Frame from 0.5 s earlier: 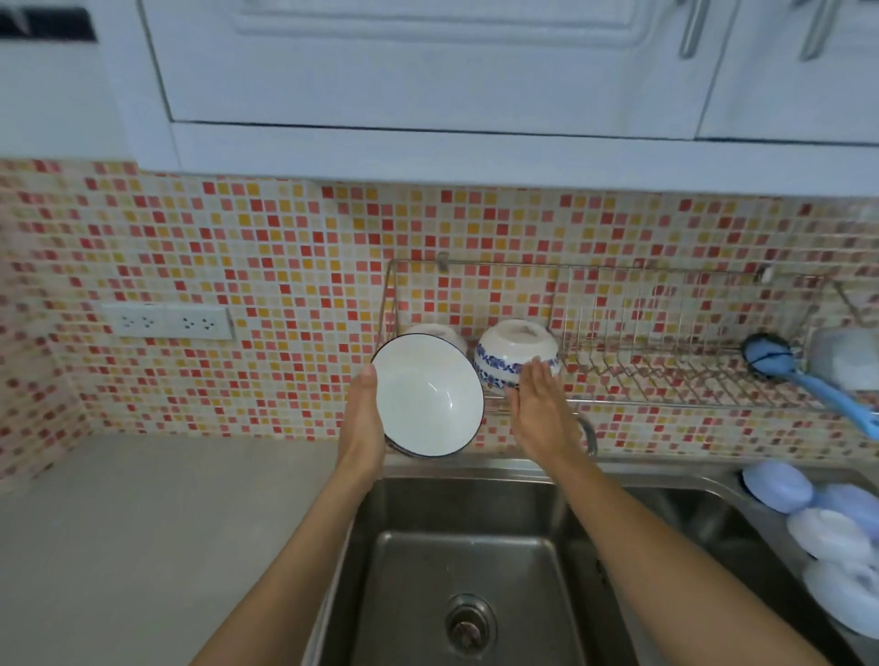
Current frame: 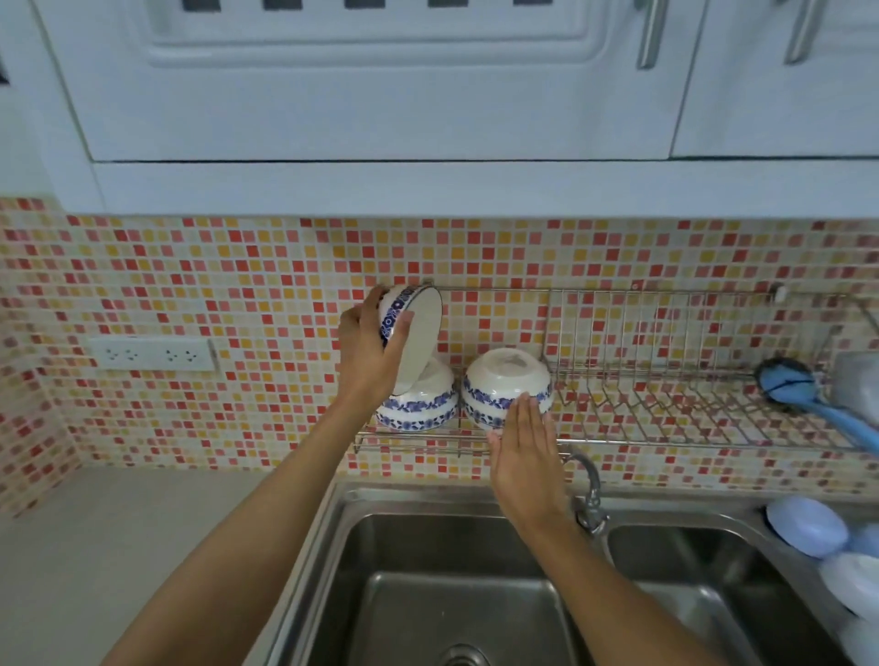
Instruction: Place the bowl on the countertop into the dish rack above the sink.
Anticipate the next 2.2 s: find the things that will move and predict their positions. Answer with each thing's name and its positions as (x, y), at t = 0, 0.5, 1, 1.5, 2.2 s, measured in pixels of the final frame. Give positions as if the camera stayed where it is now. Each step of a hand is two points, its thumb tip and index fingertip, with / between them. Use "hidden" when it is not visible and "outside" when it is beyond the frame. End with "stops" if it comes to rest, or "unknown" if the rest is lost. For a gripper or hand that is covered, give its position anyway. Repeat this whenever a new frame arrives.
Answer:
white bowl with blue pattern: (411, 334) (415, 352) (401, 381) (399, 390) (395, 397)
left hand: (407, 307)/(382, 281) (436, 375)/(423, 335) (439, 405)/(426, 374) (425, 424)/(428, 385) (405, 452)/(383, 406)
right hand: (496, 428)/(522, 407) (476, 451)/(500, 427) (475, 451)/(498, 429) (476, 452)/(499, 429) (474, 457)/(494, 415)

